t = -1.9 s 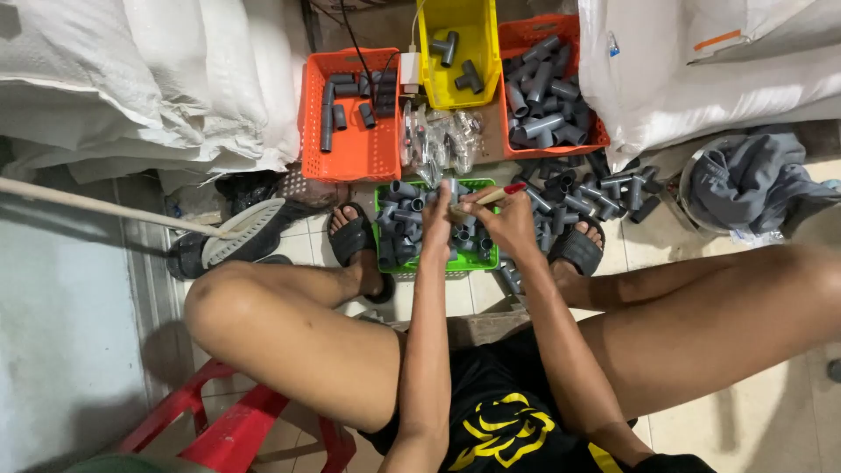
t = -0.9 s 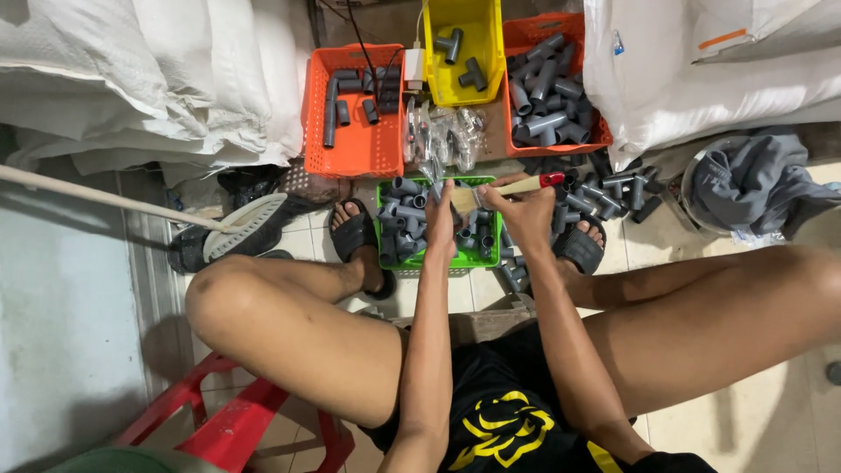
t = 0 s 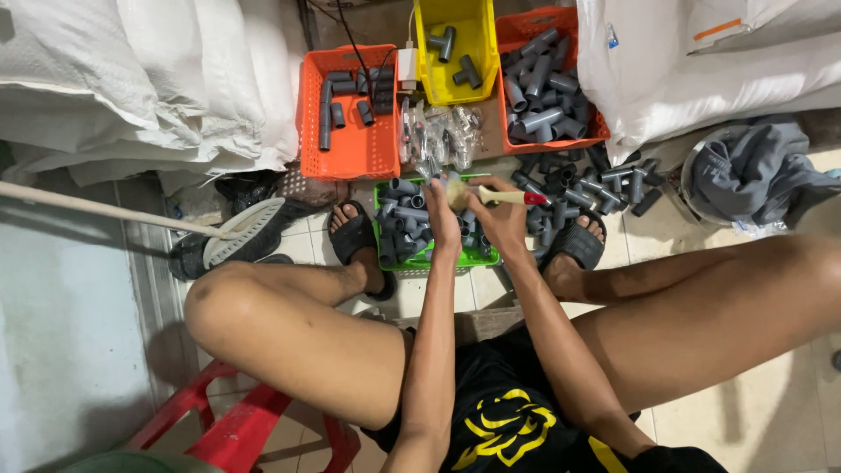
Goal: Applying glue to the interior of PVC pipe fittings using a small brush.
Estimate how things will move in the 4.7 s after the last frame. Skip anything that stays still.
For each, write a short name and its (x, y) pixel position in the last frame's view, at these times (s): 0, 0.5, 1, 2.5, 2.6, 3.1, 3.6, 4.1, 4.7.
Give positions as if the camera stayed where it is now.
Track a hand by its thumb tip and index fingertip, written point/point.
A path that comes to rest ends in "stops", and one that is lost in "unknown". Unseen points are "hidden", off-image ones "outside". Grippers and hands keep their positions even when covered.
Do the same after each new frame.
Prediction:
left hand: (437, 177)/(438, 169) (437, 186)/(444, 184) (435, 179)/(443, 182) (432, 184)/(433, 183) (428, 186)/(428, 182) (424, 181)/(422, 178) (454, 174)/(472, 170) (456, 175)/(452, 175) (437, 181)/(448, 171)
right hand: (469, 190)/(471, 180) (462, 192)/(458, 187) (469, 191)/(470, 183) (453, 211)/(455, 201) (450, 222)/(450, 210) (457, 228)/(456, 216) (471, 194)/(474, 188) (475, 188)/(477, 179) (456, 201)/(460, 194)

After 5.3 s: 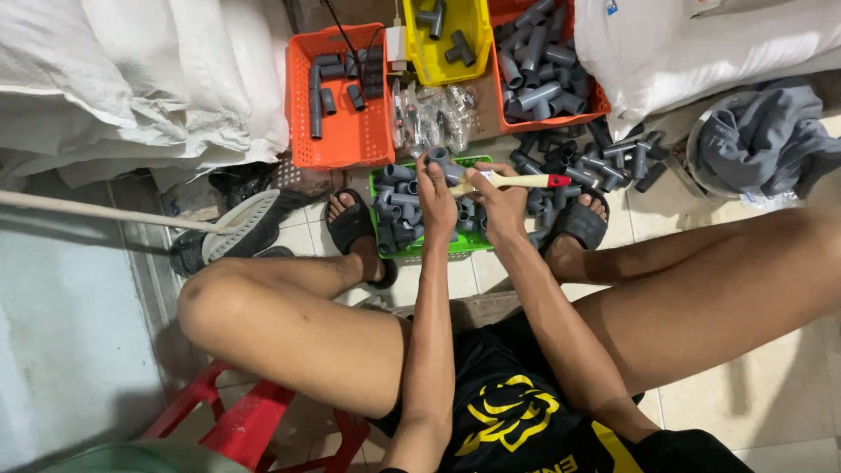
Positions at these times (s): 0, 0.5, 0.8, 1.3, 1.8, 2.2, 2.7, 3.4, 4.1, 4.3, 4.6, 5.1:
small wooden brush with red handle tip: (511, 181) (478, 199) (486, 189) (503, 185) (480, 195) (499, 172) (511, 170) (494, 175) (503, 172) (496, 167) (488, 169) (477, 168)
gray PVC tee fitting: (445, 167) (436, 173) (422, 181) (452, 197) (416, 190) (442, 169) (445, 185) (450, 186) (454, 185) (450, 184) (450, 188) (452, 178)
left hand: (432, 165)/(438, 151) (427, 162)/(440, 157) (419, 174)/(433, 159) (444, 188)/(457, 171) (408, 197)/(427, 161) (431, 164)/(451, 163) (467, 191)/(450, 175) (461, 200)/(448, 170) (464, 193)/(453, 181) (463, 188)/(451, 175) (459, 194)/(450, 177) (462, 171)/(455, 171)
right hand: (466, 172)/(476, 168) (434, 196)/(438, 185) (450, 204)/(450, 187) (463, 169)/(471, 161) (443, 207)/(442, 196) (457, 176)/(457, 167) (506, 156)/(470, 155) (462, 176)/(469, 171) (479, 168)/(486, 163) (475, 167)/(475, 160) (467, 171)/(468, 167) (461, 179)/(467, 198)

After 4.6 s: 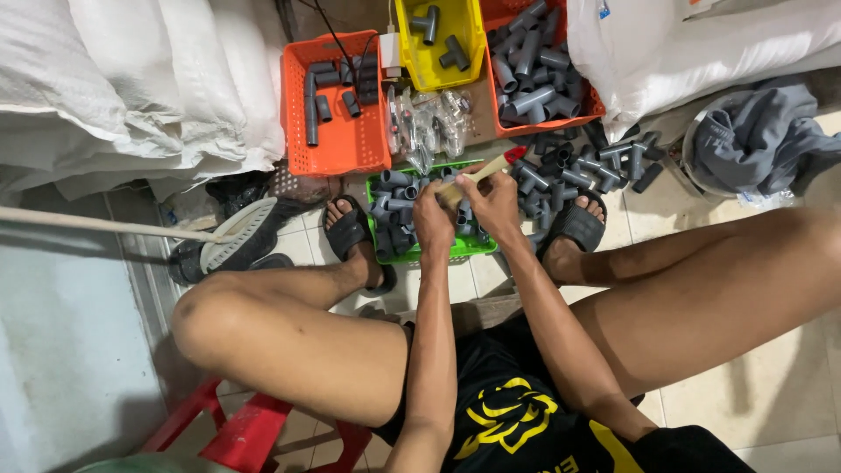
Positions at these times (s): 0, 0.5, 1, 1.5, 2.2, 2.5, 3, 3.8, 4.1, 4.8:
small wooden brush with red handle tip: (481, 173) (471, 172) (533, 99) (518, 111) (465, 202) (445, 207) (467, 198) (479, 177) (473, 172) (469, 175)
gray PVC tee fitting: (444, 192) (445, 182) (546, 83) (545, 57) stops
gray PVC tee fitting: hidden hidden hidden hidden hidden hidden (453, 227) (452, 195) (446, 203) (449, 214)
left hand: (453, 198)/(444, 181) (455, 175)/(449, 175) (432, 184)/(434, 175) (445, 181)/(441, 174) (448, 250)/(444, 213) (442, 234)/(446, 226) (452, 239)/(450, 214) (435, 186)/(427, 184) (433, 188)/(437, 180) (436, 180)/(460, 191)
right hand: (460, 176)/(461, 171) (454, 184)/(462, 202) (518, 106)/(533, 85) (511, 123)/(519, 108) (470, 228)/(470, 209) (469, 233)/(457, 207) (471, 219)/(471, 214) (459, 201)/(462, 186) (468, 179)/(459, 184) (448, 178)/(454, 174)

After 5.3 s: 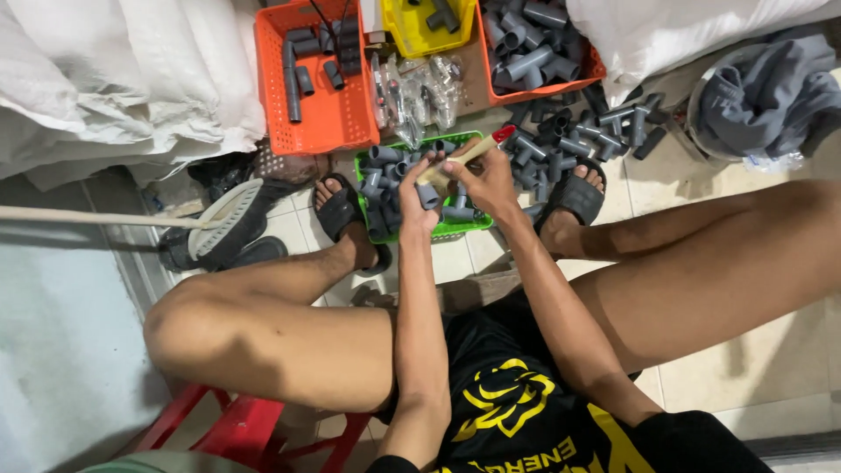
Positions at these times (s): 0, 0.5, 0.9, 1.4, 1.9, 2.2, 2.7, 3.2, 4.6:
small wooden brush with red handle tip: (467, 155) (467, 163) (472, 156) (491, 150) (484, 149) (482, 148) (460, 166) (481, 147) (483, 149)
gray PVC tee fitting: (427, 191) (425, 194) (428, 194) (427, 177) (422, 177) (434, 179) (423, 187) (431, 174) (429, 166)
left hand: (426, 161)/(432, 153) (418, 173)/(426, 152) (427, 174)/(431, 158) (403, 155)/(415, 156) (405, 153)/(417, 146) (422, 155)/(433, 143) (400, 168)/(415, 171) (420, 158)/(435, 160) (418, 149)/(422, 156)
right hand: (446, 163)/(454, 156) (443, 167)/(447, 164) (456, 159)/(461, 157) (470, 147)/(474, 146) (463, 150)/(468, 151) (457, 151)/(464, 150) (436, 181)/(440, 168) (460, 149)/(466, 149) (459, 152)/(467, 156)

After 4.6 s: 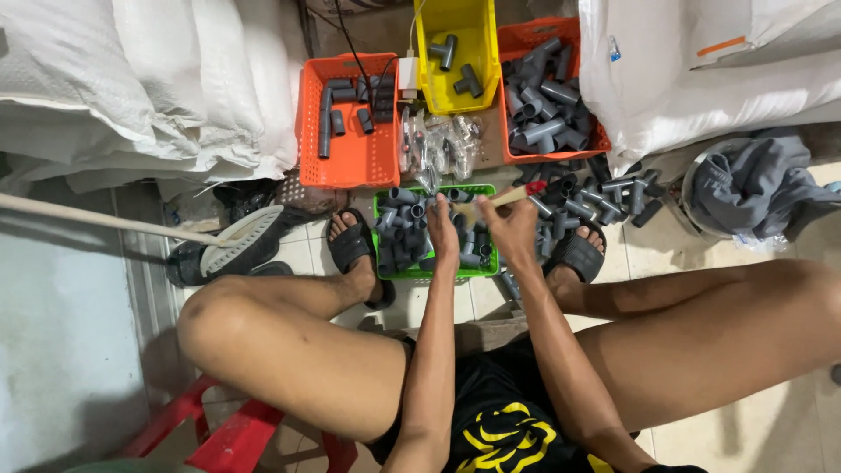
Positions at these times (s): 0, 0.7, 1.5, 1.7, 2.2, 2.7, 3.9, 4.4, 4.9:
small wooden brush with red handle tip: (502, 200) (486, 206) (498, 203) (496, 205) (500, 204) (506, 199) (496, 211) (507, 205) (499, 208)
gray PVC tee fitting: (448, 210) (446, 213) (446, 212) (438, 214) (442, 210) (448, 215) (440, 198) (452, 207) (433, 197)
left hand: (441, 193)/(441, 200) (444, 196)/(447, 200) (451, 200)/(448, 204) (434, 203)/(438, 207) (453, 192)/(444, 194) (439, 206)/(448, 211) (451, 192)/(438, 193) (442, 182)/(461, 191) (417, 185)/(442, 200)
right hand: (481, 200)/(487, 205) (468, 204)/(472, 204) (476, 207)/(478, 197) (474, 210)/(475, 199) (475, 201)/(482, 191) (483, 203)/(485, 191) (467, 221)/(466, 208) (483, 195)/(483, 188) (467, 211)/(468, 200)

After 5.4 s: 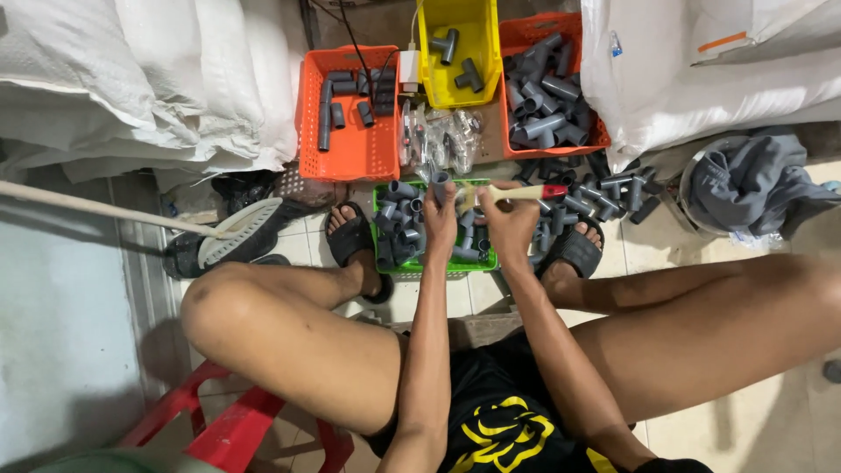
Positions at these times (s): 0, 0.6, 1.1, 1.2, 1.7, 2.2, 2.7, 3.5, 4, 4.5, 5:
small wooden brush with red handle tip: (510, 193) (484, 202) (529, 203) (518, 198) (508, 201) (488, 207) (497, 198) (495, 203) (493, 204) (515, 194) (502, 196)
gray PVC tee fitting: (440, 189) (443, 190) (451, 190) (446, 185) (443, 193) (446, 204) (441, 197) (453, 205) stops
left hand: (453, 182)/(449, 175) (435, 180)/(434, 179) (462, 182)/(450, 169) (458, 182)/(445, 174) (458, 185)/(449, 187) (433, 184)/(452, 184) (441, 185)/(432, 191) (437, 188)/(449, 182) (444, 186)/(442, 189) (429, 190)/(448, 188) (436, 185)/(452, 177)
right hand: (481, 191)/(488, 188) (465, 198)/(469, 191) (509, 188)/(514, 190) (497, 187)/(502, 185) (482, 191)/(488, 186) (461, 202)/(466, 196) (471, 195)/(476, 186) (462, 201)/(474, 193) (458, 204)/(471, 197) (490, 186)/(495, 184) (472, 196)/(479, 190)

